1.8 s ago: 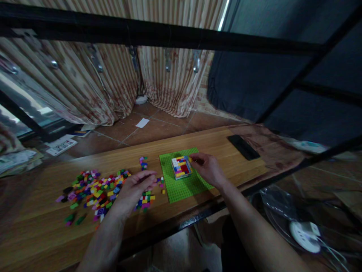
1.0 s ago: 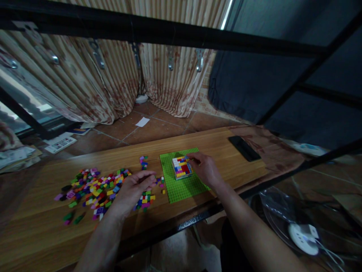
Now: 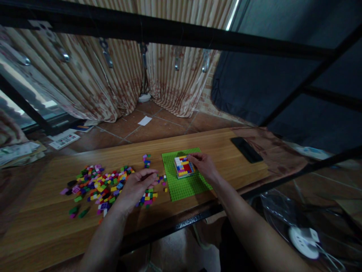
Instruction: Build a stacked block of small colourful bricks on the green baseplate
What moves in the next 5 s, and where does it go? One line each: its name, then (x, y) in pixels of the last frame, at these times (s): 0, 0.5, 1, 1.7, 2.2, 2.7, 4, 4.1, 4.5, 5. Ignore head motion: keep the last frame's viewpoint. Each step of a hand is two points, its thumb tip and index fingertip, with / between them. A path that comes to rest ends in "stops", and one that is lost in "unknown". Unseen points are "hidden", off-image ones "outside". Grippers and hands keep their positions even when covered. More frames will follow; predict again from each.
tiny yellow brick: hidden (164, 178) (155, 182) (147, 173) (156, 175) (196, 157) (191, 161) stops
left hand: (160, 175)/(159, 173) (152, 172)/(151, 171) (136, 167)/(136, 166) (141, 171)/(142, 168) (157, 174)/(157, 173) (161, 172)/(161, 172) (160, 172)/(159, 171) (160, 173)/(159, 171) (160, 173)/(159, 171) (153, 171)/(152, 168)
right hand: (187, 157)/(187, 158) (194, 152)/(192, 153) (158, 184)/(151, 184) (149, 177)/(144, 173) (156, 179)/(151, 173) (194, 159)/(194, 158) (190, 161)/(194, 162) (188, 161)/(192, 162) (188, 159)/(189, 158) (193, 153)/(195, 154)

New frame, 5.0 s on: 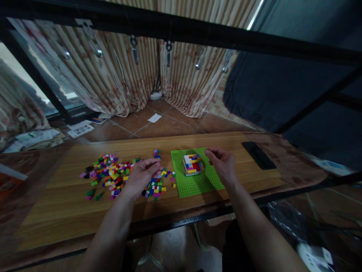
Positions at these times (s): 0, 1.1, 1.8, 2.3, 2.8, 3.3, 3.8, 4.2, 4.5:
small purple brick: hidden hidden hidden (129, 178) (149, 172) (196, 157) (201, 163) (200, 163) (198, 163)
left hand: (165, 164)/(163, 162) (129, 159)/(131, 157) (130, 169)/(133, 167) (126, 183)/(133, 182) (151, 174)/(153, 165) (168, 171)/(168, 166) stops
right hand: (205, 151)/(205, 153) (134, 195)/(133, 186) (151, 179)/(147, 176) (152, 176)/(148, 174) (149, 176)/(147, 170) (194, 159)/(193, 154) (204, 165)/(198, 161) (203, 163)/(202, 159) (197, 164)/(202, 165)

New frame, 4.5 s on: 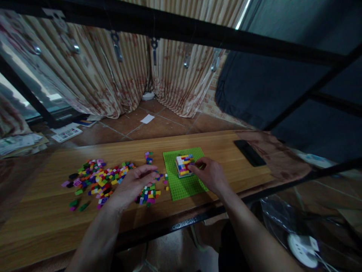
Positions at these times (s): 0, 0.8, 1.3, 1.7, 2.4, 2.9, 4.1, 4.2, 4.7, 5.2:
small light blue brick: hidden hidden hidden hidden hidden hidden hidden hidden (121, 181) (158, 175)
left hand: (159, 174)/(159, 169) (159, 175)/(158, 170) (159, 175)/(158, 170) (159, 173)/(158, 170) (161, 173)/(159, 169) (146, 169)/(146, 165) (110, 174)/(113, 171) (112, 182)/(120, 179) (118, 183)/(124, 181) (159, 178)/(165, 174)
right hand: (190, 165)/(195, 166) (191, 164)/(195, 166) (192, 160)/(192, 165) (191, 160)/(191, 164) (198, 153)/(195, 161) (191, 174)/(192, 155) (135, 204)/(129, 199) (134, 208)/(127, 204) (140, 193)/(135, 190) (157, 175)/(157, 171)

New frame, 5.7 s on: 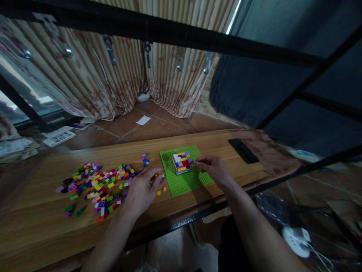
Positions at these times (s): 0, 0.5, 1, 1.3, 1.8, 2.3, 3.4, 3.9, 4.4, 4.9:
small orange brick: hidden hidden hidden hidden hidden hidden (122, 174) (127, 172) (171, 171) (186, 163)
left hand: (161, 176)/(164, 173) (158, 177)/(161, 175) (158, 177)/(161, 176) (158, 177)/(161, 176) (158, 177)/(161, 176) (157, 177)/(160, 177) (122, 179)/(129, 173) (129, 173)/(132, 170) (175, 174)/(174, 170) (186, 165)/(188, 160)
right hand: (195, 163)/(197, 162) (193, 163)/(194, 163) (192, 162)/(193, 162) (191, 162)/(193, 162) (191, 162)/(192, 162) (189, 160)/(192, 162) (180, 164)/(178, 160) (189, 157)/(187, 158) (195, 150)/(194, 153) (197, 149)/(193, 152)

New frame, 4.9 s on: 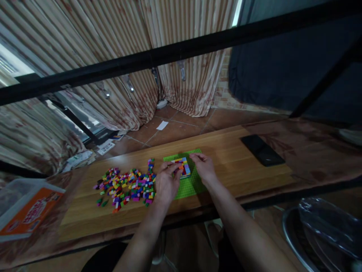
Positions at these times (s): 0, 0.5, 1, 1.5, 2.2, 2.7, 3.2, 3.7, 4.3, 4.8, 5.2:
small orange-yellow brick: hidden hidden hidden hidden hidden hidden (125, 189) (130, 194) (176, 173) (182, 168) (183, 168)
left hand: (180, 170)/(183, 165) (181, 171)/(179, 161) (177, 169)/(171, 161) (177, 169)/(172, 161) (176, 171)/(173, 161) (144, 196)/(140, 189) (129, 192)/(131, 187) (133, 190)/(132, 190) (177, 175)/(176, 174) (181, 171)/(186, 168) (182, 172)/(184, 161)
right hand: (191, 154)/(190, 157) (187, 156)/(186, 158) (186, 160)/(187, 162) (182, 165)/(184, 161) (182, 165)/(185, 160) (189, 155)/(190, 157) (188, 156)/(189, 157) (188, 155)/(189, 157) (189, 154)/(188, 156) (189, 156)/(187, 156) (186, 158)/(185, 159)

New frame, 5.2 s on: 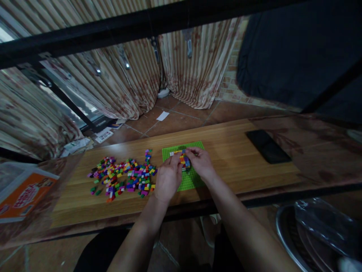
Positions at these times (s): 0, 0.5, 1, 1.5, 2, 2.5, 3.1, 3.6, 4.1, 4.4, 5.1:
small pink brick: hidden hidden hidden (146, 190) (146, 189) (145, 193) (169, 179) (175, 167) (179, 162) stops
left hand: (180, 165)/(183, 154) (179, 165)/(181, 153) (157, 186)/(155, 177) (144, 198)/(143, 191) (152, 189)/(154, 183) (146, 195)/(144, 194) (171, 180)/(172, 176) (177, 170)/(177, 165) (179, 168)/(183, 160) (179, 166)/(180, 155) (179, 166)/(179, 154)
right hand: (186, 150)/(184, 151) (182, 160)/(182, 152) (182, 160)/(184, 153) (187, 155)/(189, 152) (187, 156)/(188, 153) (186, 156)/(187, 154) (187, 155)/(186, 154) (187, 155)/(186, 153) (186, 155)/(185, 154) (185, 155)/(184, 156) (182, 161)/(183, 156)

